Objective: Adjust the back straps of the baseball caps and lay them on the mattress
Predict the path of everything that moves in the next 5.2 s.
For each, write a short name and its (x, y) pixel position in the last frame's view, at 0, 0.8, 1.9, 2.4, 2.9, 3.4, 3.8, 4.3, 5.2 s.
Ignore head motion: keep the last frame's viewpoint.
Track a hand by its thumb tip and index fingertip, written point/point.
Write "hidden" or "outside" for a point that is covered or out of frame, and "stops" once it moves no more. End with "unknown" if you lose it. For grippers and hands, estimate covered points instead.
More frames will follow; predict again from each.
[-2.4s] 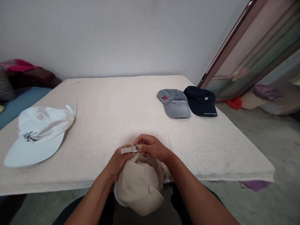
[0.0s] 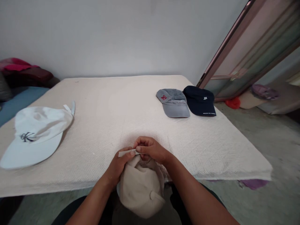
left hand: (136, 151)/(141, 150) (131, 151)/(138, 153) (128, 151)/(135, 154) (132, 153)/(137, 160) (129, 152)/(134, 155) (133, 161)/(138, 154) (134, 160)/(137, 157) (131, 157)/(136, 156) (132, 158)/(132, 152)
right hand: (137, 149)/(136, 149) (138, 152)/(134, 149) (134, 153)/(132, 151) (135, 153)/(131, 152) (137, 153)/(132, 150) stops

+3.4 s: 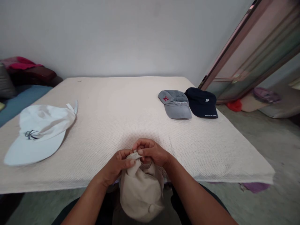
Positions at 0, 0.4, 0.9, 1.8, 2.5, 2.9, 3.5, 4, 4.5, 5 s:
beige baseball cap: (142, 189) (142, 189) (142, 189) (142, 187) (138, 179) (136, 176) (130, 163) (138, 150) (114, 133) (127, 105)
left hand: (136, 161)/(141, 154) (137, 160)/(139, 157) (134, 157)/(138, 156) (135, 157)/(134, 152) (121, 141)/(127, 145) (126, 144)/(135, 146) (106, 138)/(112, 134) (116, 139)/(123, 138) (99, 132)/(99, 123) (103, 134)/(111, 133)
right hand: (139, 153)/(135, 150) (139, 150)/(136, 148) (139, 151)/(136, 149) (135, 152)/(135, 148) (137, 152)/(133, 152) (150, 136)/(144, 137) (150, 135)/(143, 138) (159, 124)/(157, 122) (147, 133)/(139, 132) (148, 122)/(144, 120)

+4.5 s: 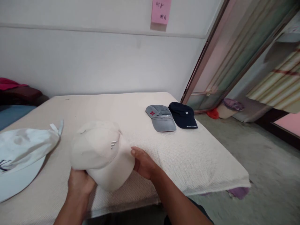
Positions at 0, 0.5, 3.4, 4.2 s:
beige baseball cap: (101, 154) (115, 125) (137, 117) (137, 117)
white CK baseball cap: (23, 157) (23, 157) (23, 157) (14, 164)
left hand: (85, 154)/(85, 145) (90, 156)/(98, 153) outside outside
right hand: (132, 151)/(126, 150) (134, 139)/(131, 138) (140, 143)/(140, 141) unknown

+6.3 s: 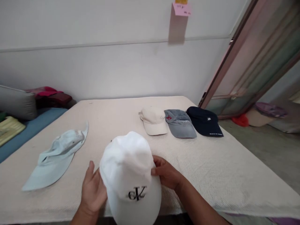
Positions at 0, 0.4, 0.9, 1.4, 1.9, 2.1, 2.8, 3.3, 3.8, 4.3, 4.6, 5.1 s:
white CK baseball cap: (130, 177) (134, 197) (142, 205) (143, 207) (146, 206) (147, 207) (149, 208) (149, 208) (150, 208) (150, 213) (151, 215) (153, 215)
left hand: (99, 163)/(112, 161) (120, 172)/(123, 170) (139, 172)/(142, 170) (137, 172)/(139, 170) (139, 169)/(139, 167) (139, 169)/(139, 168) (141, 168)/(141, 169) (141, 167)/(140, 170) (140, 169)/(139, 172) (142, 172)/(142, 176) (145, 174)/(142, 180) (145, 176)/(147, 175)
right hand: (152, 175)/(143, 162) (162, 181)/(148, 176) (149, 160)/(148, 166) (148, 168)/(146, 167) (153, 161)/(152, 161) (152, 166)/(150, 164) (151, 167)/(153, 171) (149, 169)/(152, 174) (150, 173)/(151, 178) (151, 174)/(150, 177) (152, 176)/(152, 179) (150, 173)/(146, 172)

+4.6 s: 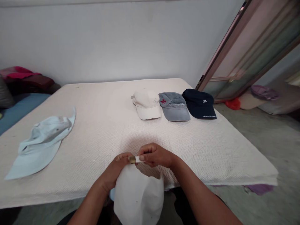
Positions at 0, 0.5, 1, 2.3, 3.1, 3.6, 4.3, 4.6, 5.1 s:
white CK baseball cap: (138, 194) (140, 194) (140, 194) (142, 195) (132, 175) (129, 156) (228, 142) (229, 144) (226, 143)
left hand: (134, 157)/(131, 163) (134, 160)/(136, 158) (134, 161)/(134, 157) (135, 159)/(134, 165) (112, 143)/(115, 141) (100, 134)/(103, 129) (141, 147)/(144, 143) (140, 148)/(143, 146) (129, 151)/(131, 147)
right hand: (140, 159)/(140, 162) (138, 156)/(134, 156) (141, 159)/(143, 163) (135, 160)/(142, 165) (150, 156)/(148, 160) (169, 163)/(160, 154) (257, 155)/(249, 151) (260, 154)/(253, 151) (271, 159)/(267, 153)

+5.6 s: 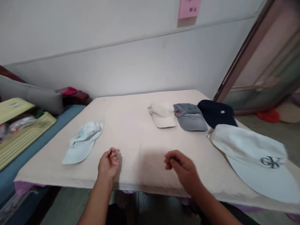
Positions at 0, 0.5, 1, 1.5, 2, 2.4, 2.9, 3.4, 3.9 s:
pale blue baseball cap: (83, 142) (83, 142) (106, 141) (151, 153) (140, 168) (147, 176) (150, 179) (152, 181) (155, 184)
left hand: (114, 152)/(112, 150) (77, 164)/(74, 164) (111, 157)/(107, 166) (144, 176)/(149, 172) (123, 159)/(130, 155) (135, 168)/(141, 160) (138, 157)/(143, 153) (142, 154)/(144, 154) (147, 157)/(149, 156)
right hand: (171, 160)/(168, 159) (141, 172)/(139, 174) (138, 163)/(138, 165) (162, 138)/(156, 137) (156, 172)/(147, 162) (159, 162)/(152, 160) (164, 143)/(158, 148) (170, 138)/(165, 138) (162, 145)/(159, 151)

